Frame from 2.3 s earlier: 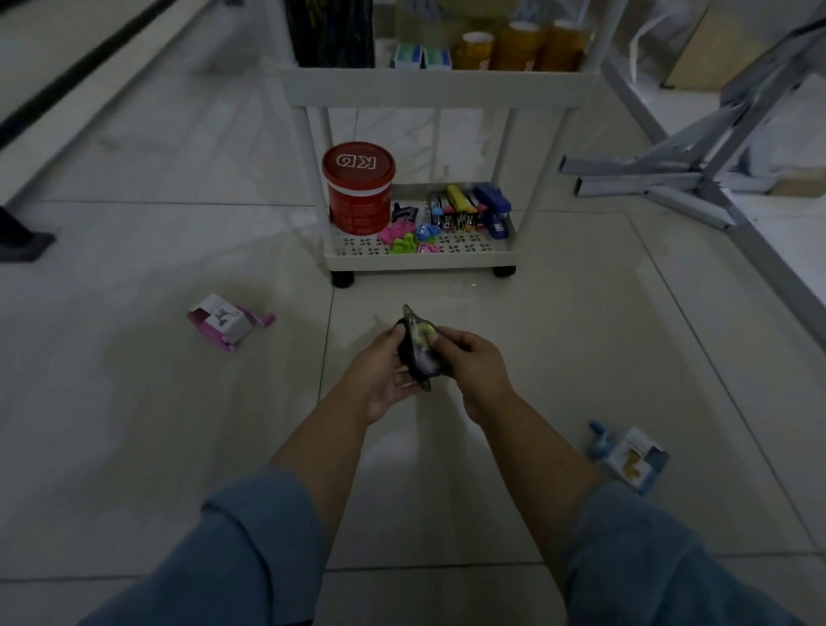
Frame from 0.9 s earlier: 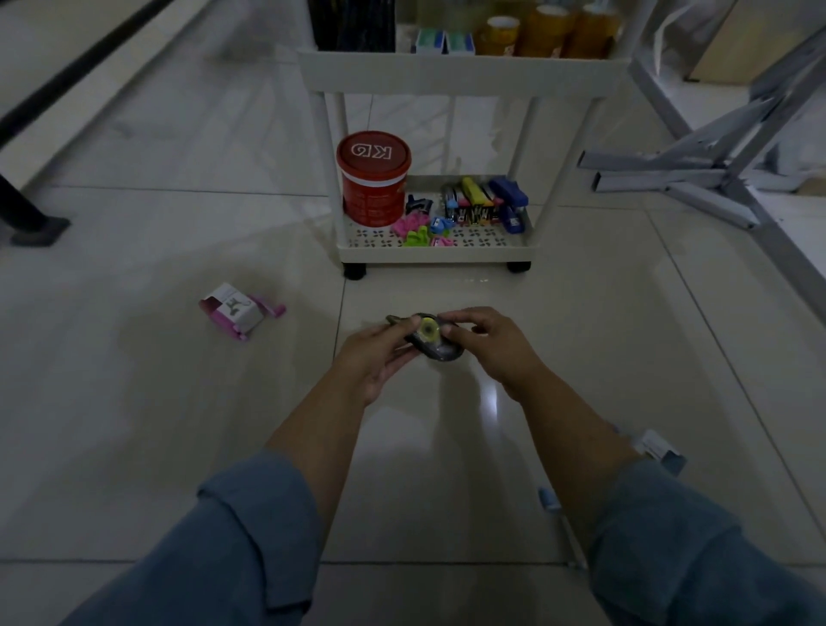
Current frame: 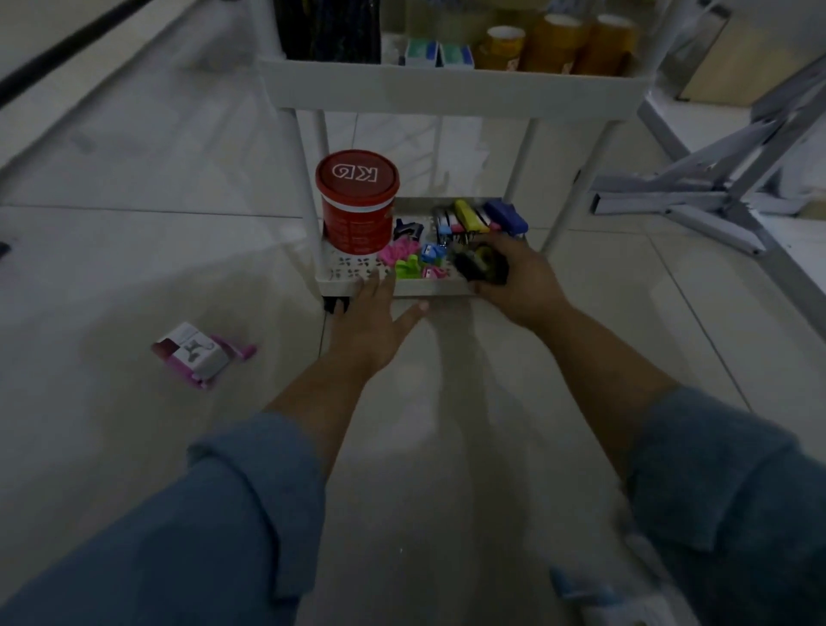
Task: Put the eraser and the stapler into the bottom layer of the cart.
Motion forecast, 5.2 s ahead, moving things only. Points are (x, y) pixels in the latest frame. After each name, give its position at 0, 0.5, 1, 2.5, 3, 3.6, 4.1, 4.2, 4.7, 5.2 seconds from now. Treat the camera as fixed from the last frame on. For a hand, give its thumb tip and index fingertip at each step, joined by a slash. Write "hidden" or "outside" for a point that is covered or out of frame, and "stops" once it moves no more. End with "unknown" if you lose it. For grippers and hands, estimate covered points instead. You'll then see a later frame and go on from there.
blue and white crank sharpener: (645, 552) (645, 552) (645, 552) (610, 474) (415, 330) (341, 248) (326, 254) (323, 252) (315, 242) (315, 242)
blue and white crank sharpener: (626, 609) hidden hidden (541, 539) (332, 325) (297, 320) (296, 323) (297, 322) (344, 315) (392, 306)
left hand: (425, 298)/(391, 266) (426, 318)/(383, 266) (427, 319)/(384, 268) (542, 585)/(517, 500) (349, 349)/(317, 310) (319, 337)/(283, 305) (315, 336)/(279, 307) (315, 337)/(281, 308) (351, 312)/(345, 311) (354, 319)/(359, 314)
right hand: (471, 285)/(475, 238) (487, 274)/(473, 246) (464, 265)/(465, 262) (579, 463)/(584, 454) (411, 300)/(410, 304) (342, 235)/(356, 251) (337, 240)/(348, 256) (332, 235)/(340, 261) (366, 282)/(360, 309) (401, 295)/(397, 298)

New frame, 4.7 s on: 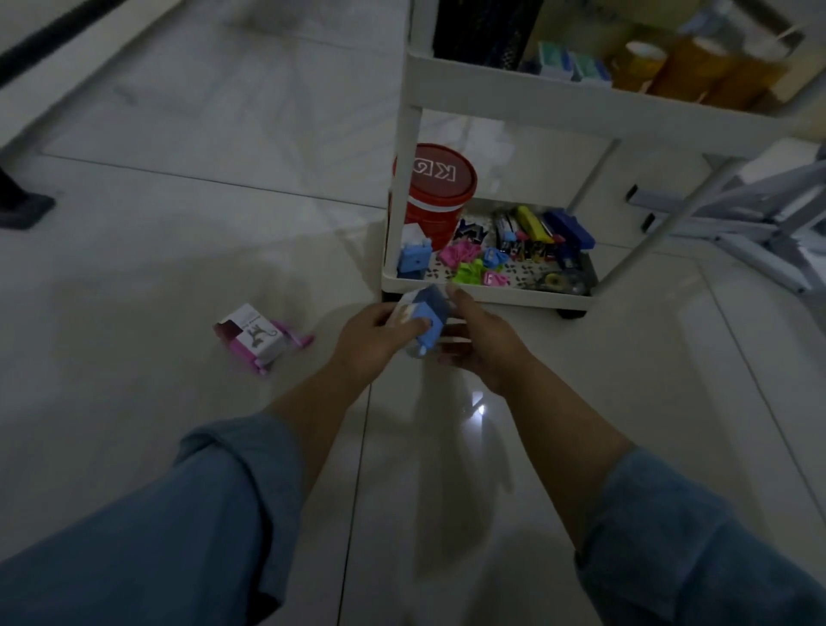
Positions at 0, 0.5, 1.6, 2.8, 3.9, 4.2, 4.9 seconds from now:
blue and white crank sharpener: (422, 319) (472, 315) (456, 303) (466, 303) (462, 240) (455, 242) (465, 248)
left hand: (428, 316)/(415, 312) (428, 322)/(430, 317) (430, 277)/(452, 286) (451, 284)/(456, 289) (456, 257)/(434, 232) (445, 267)/(425, 226) (424, 263)/(430, 227)
right hand: (446, 287)/(432, 312) (481, 304)/(474, 306) (468, 329)/(484, 280) (458, 318)/(506, 270) (453, 249)/(474, 244) (445, 248)/(459, 252) (457, 253)/(478, 262)

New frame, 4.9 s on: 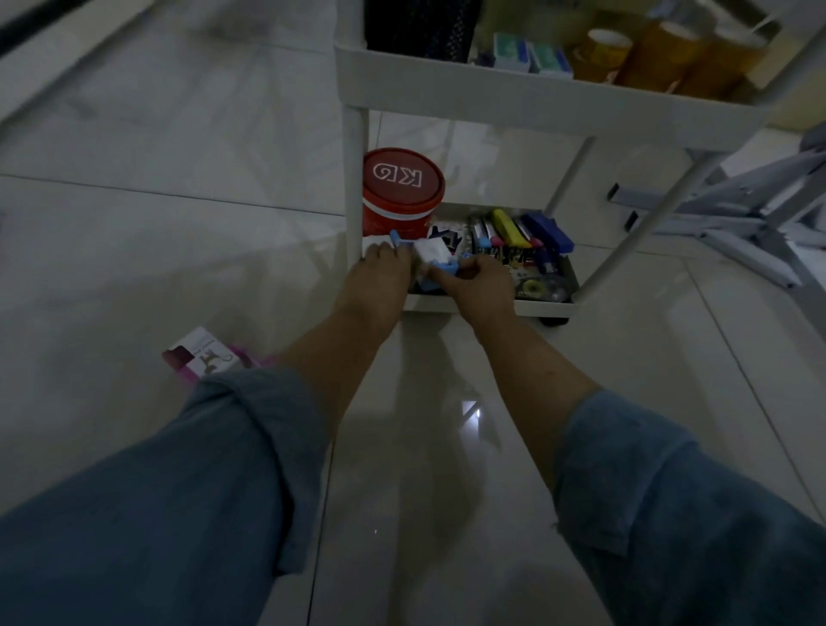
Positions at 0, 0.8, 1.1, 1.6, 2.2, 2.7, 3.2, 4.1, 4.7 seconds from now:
blue and white crank sharpener: (434, 258) (415, 265) stops
pink and white crank sharpener: (204, 358) (204, 358) (204, 358) (204, 358) (204, 358) (340, 375) (478, 334) (454, 230) (459, 252)
left hand: (390, 276)/(396, 237) (387, 269)/(349, 232) (385, 271)/(368, 246) (384, 274)/(366, 240) (262, 382)/(202, 303) (366, 412)/(342, 332) (480, 378)/(463, 250) (467, 268)/(441, 192) (421, 273)/(413, 237)
right hand: (424, 264)/(448, 272) (424, 259)/(426, 283) (425, 263)/(429, 273) (426, 260)/(430, 277) (355, 393)/(360, 374) (374, 364)/(363, 361) (462, 332)/(473, 314) (479, 255)/(473, 265) (452, 240)/(455, 228)

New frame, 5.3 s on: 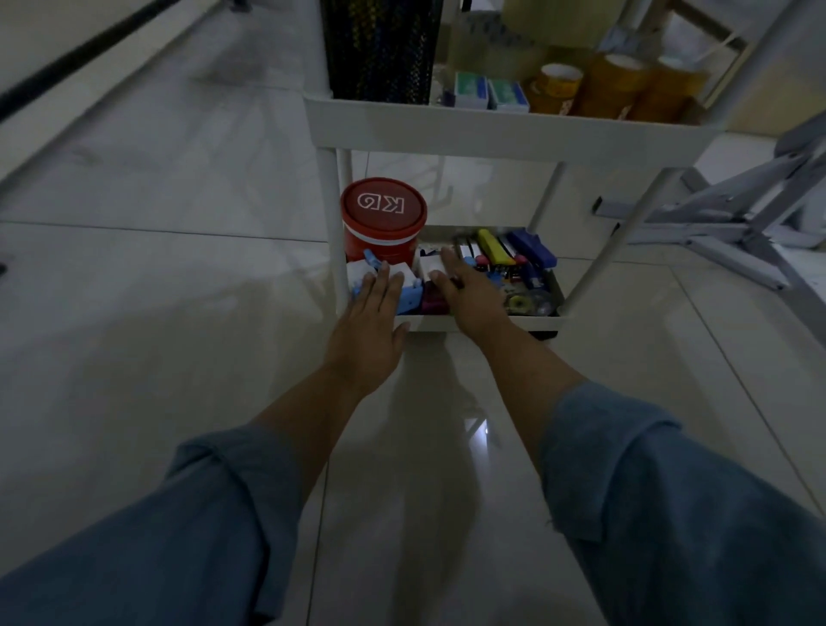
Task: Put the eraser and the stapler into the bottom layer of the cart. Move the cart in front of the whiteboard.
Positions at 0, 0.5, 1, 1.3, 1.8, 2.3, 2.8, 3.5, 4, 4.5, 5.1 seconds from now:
white tiered rolling cart: (506, 136) (506, 136) (506, 136) (506, 136) (506, 136) outside outside outside outside hidden hidden
left hand: (408, 317)/(396, 265) (415, 323)/(401, 271) (339, 188)/(342, 201) outside unknown
right hand: (433, 271)/(443, 247) (477, 293)/(478, 277) (690, 212)/(664, 217) outside unknown

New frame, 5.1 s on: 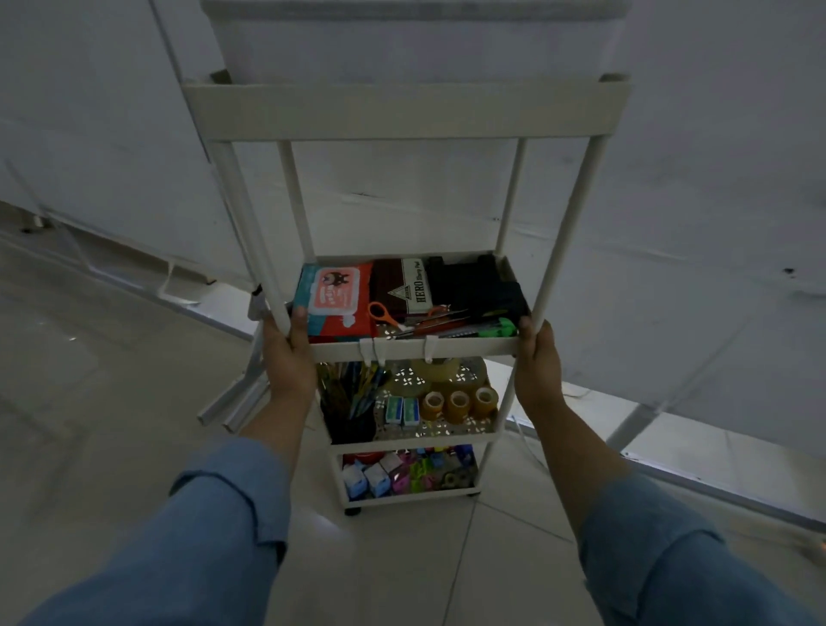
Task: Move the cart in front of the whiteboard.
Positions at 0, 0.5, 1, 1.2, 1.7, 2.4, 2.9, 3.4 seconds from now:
white tiered rolling cart: (413, 348) (413, 328) (421, 309) (422, 310) (429, 309) (436, 308) (431, 304) (421, 259)
left hand: (295, 307)/(290, 299) (317, 269)/(317, 272) (344, 246)/(331, 244) (356, 260)/(323, 257) (412, 327)/(407, 290) (421, 316)/(421, 281) (418, 323)/(417, 290) (410, 261)/(418, 239)
right hand: (527, 318)/(517, 319) (519, 324)/(518, 320) (518, 320)/(529, 310) (517, 320)/(560, 313) (472, 358)/(500, 313) (458, 335)/(496, 294) (454, 333)/(495, 298) (460, 304)/(494, 278)

